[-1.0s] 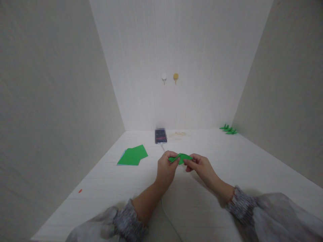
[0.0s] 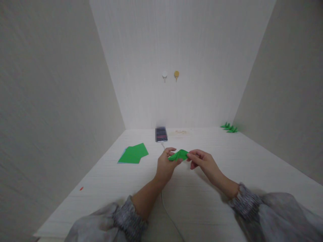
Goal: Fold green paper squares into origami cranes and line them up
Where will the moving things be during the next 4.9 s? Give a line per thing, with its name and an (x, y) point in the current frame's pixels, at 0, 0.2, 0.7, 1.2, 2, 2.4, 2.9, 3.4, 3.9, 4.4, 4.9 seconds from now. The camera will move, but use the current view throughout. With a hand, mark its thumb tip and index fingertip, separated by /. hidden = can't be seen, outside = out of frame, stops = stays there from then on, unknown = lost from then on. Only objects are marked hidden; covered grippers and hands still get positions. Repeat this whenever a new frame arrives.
partly folded green origami paper: (180, 155) (184, 155) (185, 155) (184, 156) (187, 162) (188, 161) (187, 163) (183, 165) (185, 158) (187, 158) (187, 161)
left hand: (182, 159)/(176, 151) (185, 160)/(179, 150) (188, 161)/(182, 149) (186, 159)/(182, 150) (188, 163)/(188, 159) (188, 164)/(190, 159) (186, 163)/(185, 158) (187, 165)/(184, 163) (185, 160)/(182, 155) (186, 159)/(183, 157) (188, 162)/(185, 157)
right hand: (188, 155)/(188, 158) (184, 160)/(185, 161) (189, 160)/(190, 164) (189, 159)/(189, 165) (189, 161)/(188, 160) (190, 160)/(190, 162) (188, 162)/(183, 159) (188, 163)/(185, 166) (188, 159)/(187, 158) (189, 158)/(187, 158) (188, 157)/(185, 160)

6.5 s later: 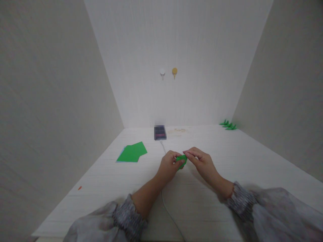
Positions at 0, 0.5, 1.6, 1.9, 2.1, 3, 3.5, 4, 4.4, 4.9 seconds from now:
partly folded green origami paper: (182, 160) (182, 160) (183, 162) (182, 162) (182, 162) (182, 170) (183, 170) (183, 170) (182, 166) (181, 164)
left hand: (184, 160)/(182, 158) (184, 162)/(181, 160) (186, 163)/(183, 161) (185, 161)/(182, 159) (186, 161)/(183, 159) (186, 172)/(184, 168) (186, 174)/(185, 169) (188, 175)/(185, 171) (184, 165)/(183, 164) (184, 163)/(182, 162)
right hand: (187, 154)/(183, 156) (188, 153)/(187, 157) (189, 154)/(190, 159) (184, 157)/(186, 159) (184, 157)/(187, 162) (186, 164)/(182, 165) (186, 162)/(185, 166) (189, 158)/(188, 163) (184, 160)/(185, 164) (186, 158)/(183, 161)

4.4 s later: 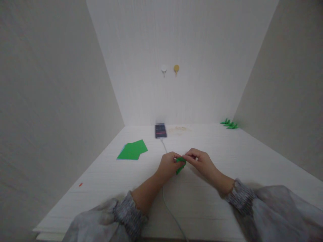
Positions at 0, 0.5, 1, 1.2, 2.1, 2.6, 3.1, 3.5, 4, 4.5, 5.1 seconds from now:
left hand: (184, 162)/(182, 161) (183, 160)/(182, 159) (183, 157)/(182, 161) (183, 158)/(182, 161) (182, 160)/(181, 165) (182, 161)/(182, 165) (183, 162)/(182, 166) (184, 163)/(183, 166) (184, 164)/(182, 168) (186, 170)/(186, 168) (187, 169)/(184, 159)
right hand: (184, 157)/(185, 161) (185, 155)/(183, 158) (187, 155)/(184, 158) (187, 155)/(185, 158) (188, 155)/(187, 159) (191, 149)/(189, 156) (187, 154)/(189, 160) (188, 152)/(189, 159) (186, 159)/(185, 160) (186, 159)/(185, 157) (183, 159)/(184, 162)

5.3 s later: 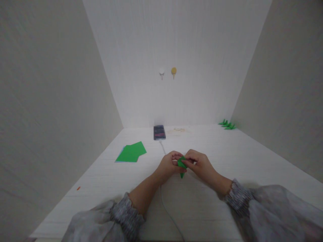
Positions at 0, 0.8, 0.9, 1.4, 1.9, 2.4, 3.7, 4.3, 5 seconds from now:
left hand: (188, 172)/(183, 158) (186, 168)/(177, 155) (186, 168)/(177, 155) (182, 160)/(176, 150) (187, 166)/(180, 159) (187, 163)/(183, 161) (181, 168)/(173, 159) (181, 162)/(172, 153) (179, 154)/(177, 155)

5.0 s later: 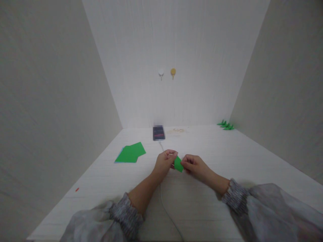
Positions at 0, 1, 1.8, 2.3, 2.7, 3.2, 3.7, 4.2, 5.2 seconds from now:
partly folded green origami paper: (178, 164) (176, 162) (179, 162) (180, 163) (182, 158) (180, 160) (181, 161) (180, 166) (184, 161)
left hand: (178, 153)/(177, 155) (175, 153)/(173, 155) (178, 154)/(176, 156) (172, 151)/(171, 153) (182, 157)/(183, 159) (181, 161)/(179, 157) (180, 158)/(175, 154) (183, 162)/(174, 154) (182, 171)/(177, 157)
right hand: (181, 163)/(184, 166) (179, 167)/(181, 168) (180, 169)/(184, 168) (181, 171)/(184, 170) (182, 165)/(186, 165) (183, 161)/(183, 166) (181, 162)/(185, 164) (183, 156)/(185, 165) (188, 151)/(191, 159)

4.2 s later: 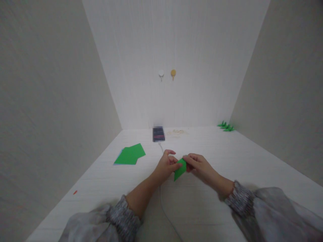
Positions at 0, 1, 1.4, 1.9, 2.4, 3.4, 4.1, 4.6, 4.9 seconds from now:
partly folded green origami paper: (181, 168) (185, 163) (185, 163) (185, 162) (184, 160) (181, 159) (179, 158) (179, 165) (181, 164)
left hand: (183, 164)/(175, 155) (183, 173)/(177, 158) (182, 176)/(178, 158) (179, 177)/(177, 157) (181, 172)/(177, 157) (181, 165)/(179, 165) (177, 153)/(174, 146) (180, 160)/(179, 159) (180, 159)/(183, 161)
right hand: (183, 157)/(186, 166) (189, 152)/(192, 160) (189, 152)/(191, 161) (190, 151)/(191, 160) (191, 150)/(193, 161) (183, 160)/(182, 162) (184, 165)/(177, 161) (182, 174)/(178, 167) (185, 163)/(184, 166)

